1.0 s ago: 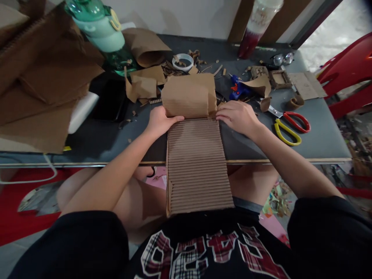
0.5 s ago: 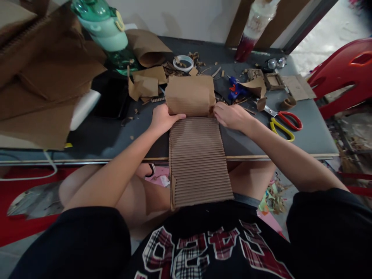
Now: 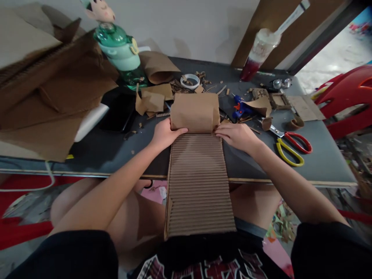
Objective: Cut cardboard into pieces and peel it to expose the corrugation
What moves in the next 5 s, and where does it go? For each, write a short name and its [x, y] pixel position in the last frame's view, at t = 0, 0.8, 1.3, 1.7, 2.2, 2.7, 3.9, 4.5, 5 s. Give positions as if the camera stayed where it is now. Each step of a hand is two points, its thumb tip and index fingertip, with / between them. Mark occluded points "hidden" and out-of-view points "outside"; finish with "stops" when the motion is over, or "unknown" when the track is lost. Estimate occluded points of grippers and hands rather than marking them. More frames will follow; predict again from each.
red utility knife: hidden [237, 139] [235, 138] [228, 136] [236, 140] [234, 138] [252, 140] stops
left hand: [185, 131]/[178, 126] [182, 135]/[171, 123] [202, 168]/[209, 153] [200, 171]/[209, 156] [201, 172]/[210, 157] [200, 172]/[208, 157] [199, 172]/[205, 159] [197, 172]/[205, 160] [193, 172]/[202, 161]
right hand: [217, 136]/[213, 136] [239, 139]/[232, 135] [233, 139]/[226, 135] [223, 140]/[217, 135] [235, 144]/[229, 139] [229, 142]/[222, 138] [213, 134]/[214, 136] [218, 136]/[216, 134] [215, 136]/[212, 137]

